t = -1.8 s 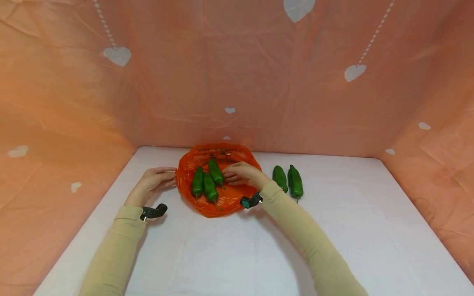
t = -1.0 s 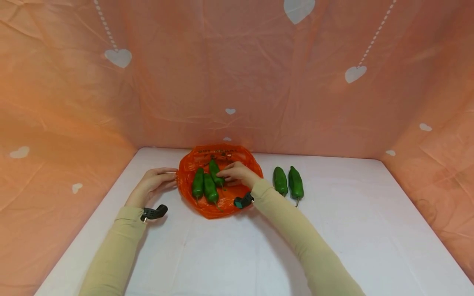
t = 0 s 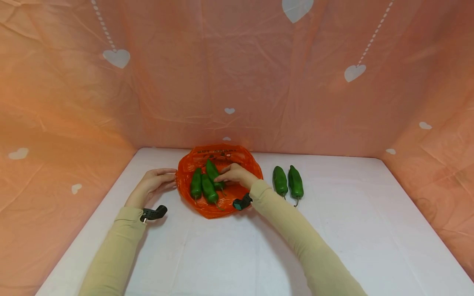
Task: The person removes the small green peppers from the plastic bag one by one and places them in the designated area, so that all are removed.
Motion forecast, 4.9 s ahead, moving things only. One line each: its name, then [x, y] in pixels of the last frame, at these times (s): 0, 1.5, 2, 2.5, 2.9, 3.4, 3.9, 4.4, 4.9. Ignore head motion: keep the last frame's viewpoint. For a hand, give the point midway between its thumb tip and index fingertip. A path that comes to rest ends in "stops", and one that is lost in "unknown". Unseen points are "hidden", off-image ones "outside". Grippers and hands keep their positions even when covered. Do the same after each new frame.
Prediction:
small green pepper: [214, 174] [216, 177] [219, 174] [222, 168] [230, 165] [251, 161] [274, 160] [290, 160] [303, 163]
right hand: [213, 179] [216, 177] [219, 175] [223, 170] [230, 167] [249, 164] [272, 164] [290, 165] [305, 166]

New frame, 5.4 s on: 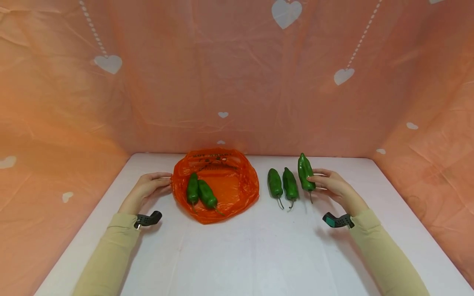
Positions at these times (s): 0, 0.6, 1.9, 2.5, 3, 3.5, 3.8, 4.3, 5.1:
small green pepper: [306, 172] [307, 181] [303, 186] stops
right hand: [306, 174] [309, 181] [305, 186] [304, 186] [305, 186] [313, 180] [318, 173] [310, 167] [262, 166]

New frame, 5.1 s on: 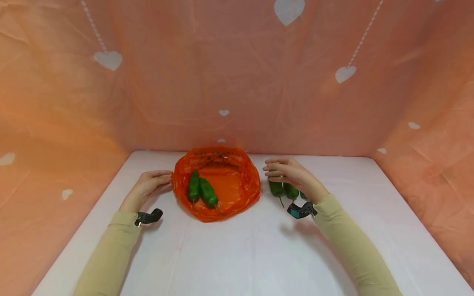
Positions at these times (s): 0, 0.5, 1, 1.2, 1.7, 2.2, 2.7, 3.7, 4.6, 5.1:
right hand: [264, 165] [245, 169] [233, 174] [230, 177] [224, 178] [217, 181] [212, 183] [207, 186] [204, 189] [204, 190]

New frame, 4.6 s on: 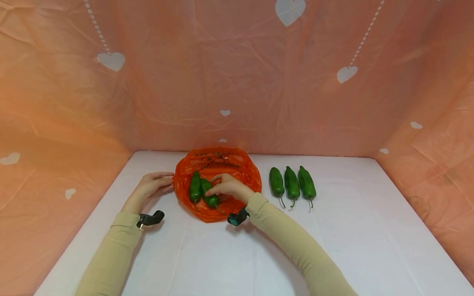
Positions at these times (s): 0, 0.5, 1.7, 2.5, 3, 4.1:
small green pepper: [209, 193] [209, 194] [211, 192] [215, 182] [221, 178] [246, 172]
right hand: [205, 189] [204, 190] [207, 189] [213, 178] [218, 175] [245, 169]

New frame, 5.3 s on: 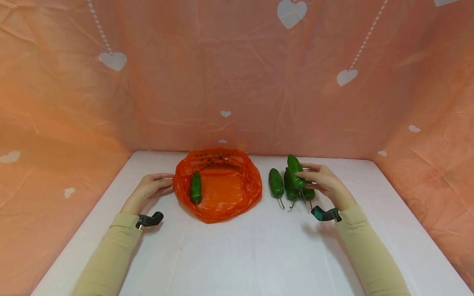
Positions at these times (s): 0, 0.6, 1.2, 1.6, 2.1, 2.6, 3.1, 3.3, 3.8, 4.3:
small green pepper: [295, 172] [318, 175] [323, 182] [322, 186] [320, 187] stops
right hand: [296, 169] [318, 173] [322, 180] [322, 183] [320, 184] [319, 184] [319, 185] [320, 184] [330, 178] [328, 170]

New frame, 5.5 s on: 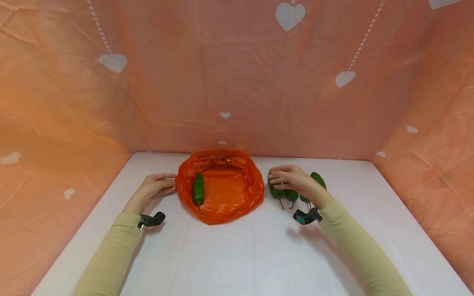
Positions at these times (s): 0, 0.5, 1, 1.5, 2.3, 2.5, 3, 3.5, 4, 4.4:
right hand: [268, 173] [245, 178] [228, 177] [215, 180] [204, 182] [202, 182] [197, 185] stops

